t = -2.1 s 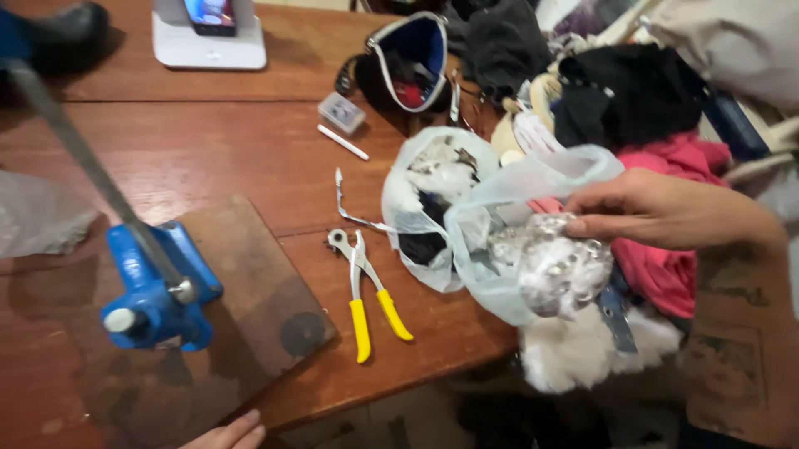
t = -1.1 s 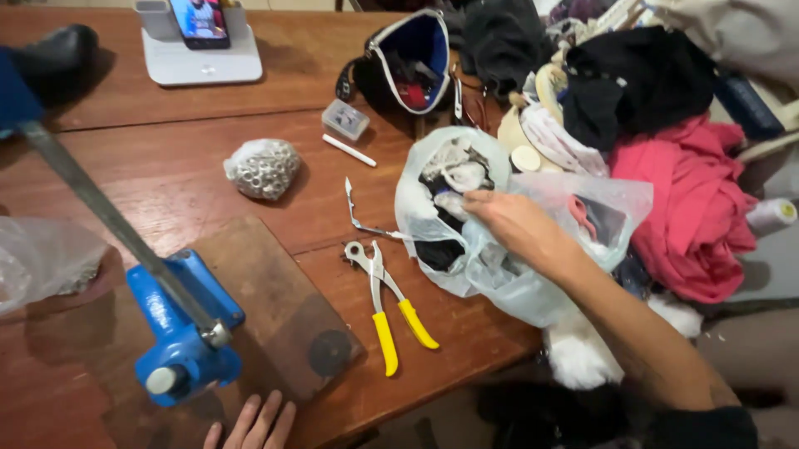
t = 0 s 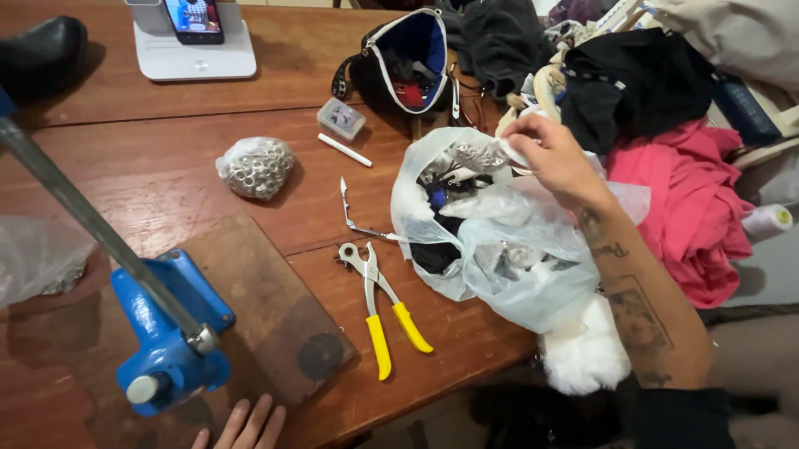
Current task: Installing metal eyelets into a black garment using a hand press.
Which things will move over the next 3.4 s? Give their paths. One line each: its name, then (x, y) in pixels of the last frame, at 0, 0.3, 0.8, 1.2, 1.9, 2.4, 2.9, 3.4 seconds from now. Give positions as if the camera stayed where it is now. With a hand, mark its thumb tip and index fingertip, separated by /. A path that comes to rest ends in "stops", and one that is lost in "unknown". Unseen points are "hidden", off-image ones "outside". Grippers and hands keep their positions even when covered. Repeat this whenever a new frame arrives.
small clear bag of metal washers: (477, 157) (477, 157) (455, 181) (470, 136) (288, 265) (288, 265) (298, 257) (315, 276)
yellow-handled punch pliers: (378, 294) (378, 294) (378, 294) (378, 294) (378, 294) (412, 249) (421, 296) (421, 296)
left hand: (268, 438)/(275, 407) (263, 439)/(271, 409) (259, 441)/(270, 410) (275, 427)/(277, 395) (354, 369)/(344, 333) (326, 412)/(320, 372) outside outside
right hand: (508, 140)/(502, 139) (500, 149)/(497, 143) (444, 147)/(441, 143) (476, 124)/(469, 124) (316, 239)/(311, 211) (407, 284)/(402, 258) (314, 249)/(311, 220) (320, 315)/(317, 290)

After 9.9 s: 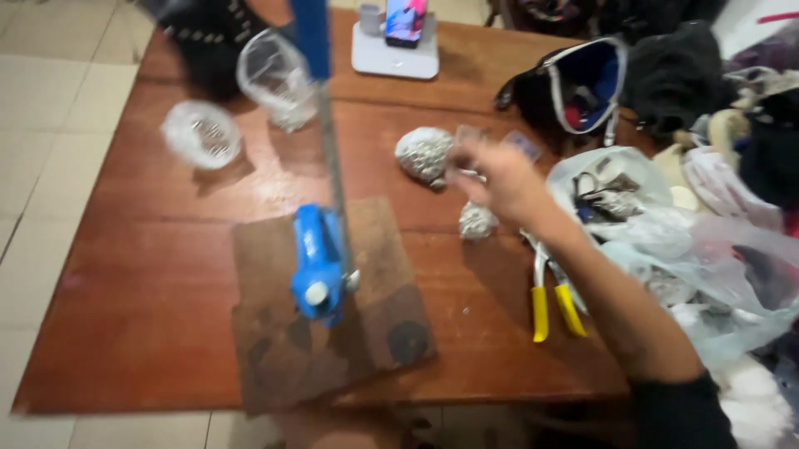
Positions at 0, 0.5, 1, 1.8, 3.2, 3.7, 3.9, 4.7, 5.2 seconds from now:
small threaded metal press die: (475, 124) (458, 193) (440, 269) stops
small silver press die: hidden (316, 344) (234, 423) outside outside outside outside outside outside
right hand: (455, 173)/(457, 157) (403, 289)/(408, 259) (342, 349)/(343, 323) (322, 329)/(332, 297) (316, 321)/(338, 297) (301, 319)/(321, 307) (308, 320)/(316, 308) (305, 323)/(323, 311) (309, 329)/(307, 313)

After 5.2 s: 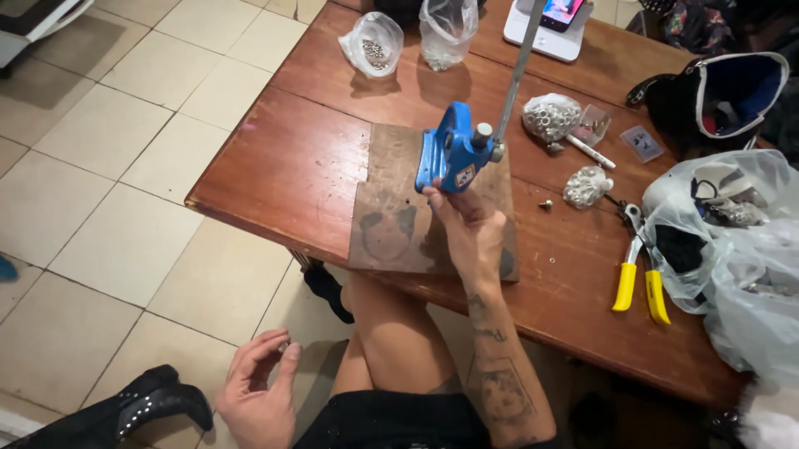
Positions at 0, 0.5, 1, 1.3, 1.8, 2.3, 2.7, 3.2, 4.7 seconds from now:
small threaded metal press die: (546, 206) (546, 206) (546, 206) (546, 206) (503, 193) (458, 193) (460, 192) (452, 192) hidden
left hand: (294, 349)/(284, 336) (445, 348)/(454, 313) (273, 351)/(269, 352) (249, 355)/(243, 353) (271, 353)/(263, 343) (281, 350)/(274, 340) (333, 314)/(329, 300) (418, 203)/(420, 175) (425, 210)/(433, 184)
right hand: (437, 195)/(438, 184) (478, 300)/(471, 301) (613, 113)/(618, 108) (589, 120)/(590, 110) (502, 204)/(504, 183) (452, 199)/(461, 182) (450, 197)/(459, 182) (449, 193)/(456, 179) (481, 207)/(474, 171)

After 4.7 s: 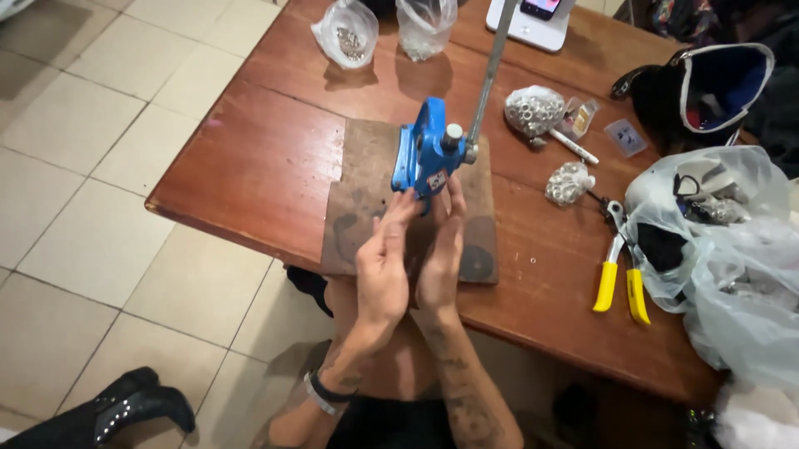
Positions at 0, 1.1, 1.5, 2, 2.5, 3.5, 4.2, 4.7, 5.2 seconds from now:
round metal press die: (537, 142) (537, 142) (537, 142) (537, 142) (537, 142) (533, 148) (413, 217) (430, 207) (430, 207)
left hand: (399, 219)/(408, 190) (356, 195)/(381, 208) (367, 192)/(388, 172) (355, 185)/(398, 185) (367, 188)/(386, 186) unknown
right hand: (458, 217)/(451, 175) (459, 197)/(458, 161) (454, 218)/(460, 187) (456, 217)/(467, 176) (472, 222)/(468, 178) (529, 155)/(541, 148) (418, 221)/(431, 197) (470, 244)/(508, 215) (602, 190)/(625, 167)

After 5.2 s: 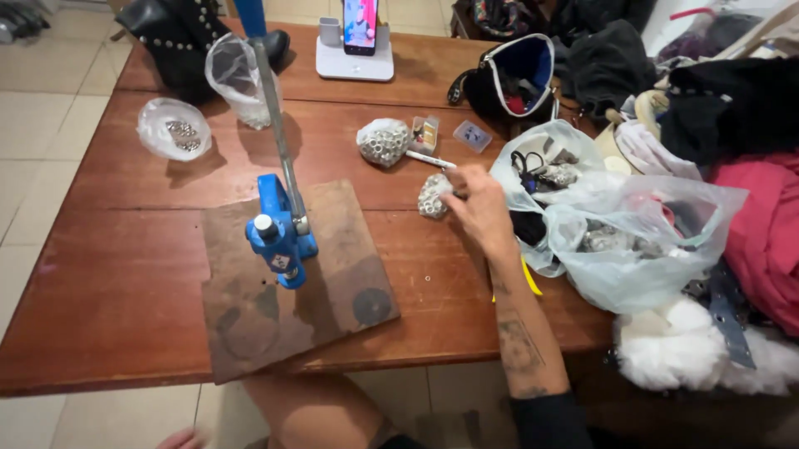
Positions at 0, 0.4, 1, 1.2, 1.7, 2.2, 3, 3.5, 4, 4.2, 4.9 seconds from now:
large clear bag of metal eyelets: (383, 141) (383, 141) (367, 139) (398, 178) (416, 202) (413, 188) (411, 179) (411, 185) (412, 168) (409, 169) (398, 168)
small clear bag of metal washers: (434, 196) (416, 247) stops
right hand: (446, 194)/(455, 170) (427, 198)/(430, 177) (382, 141)/(378, 132) (405, 166)/(404, 158) (426, 183)/(423, 170) (418, 165)/(421, 154) (430, 151)/(443, 140) (416, 176)/(423, 167) (423, 180)/(427, 151) (426, 158)/(423, 142) (407, 168)/(409, 169)

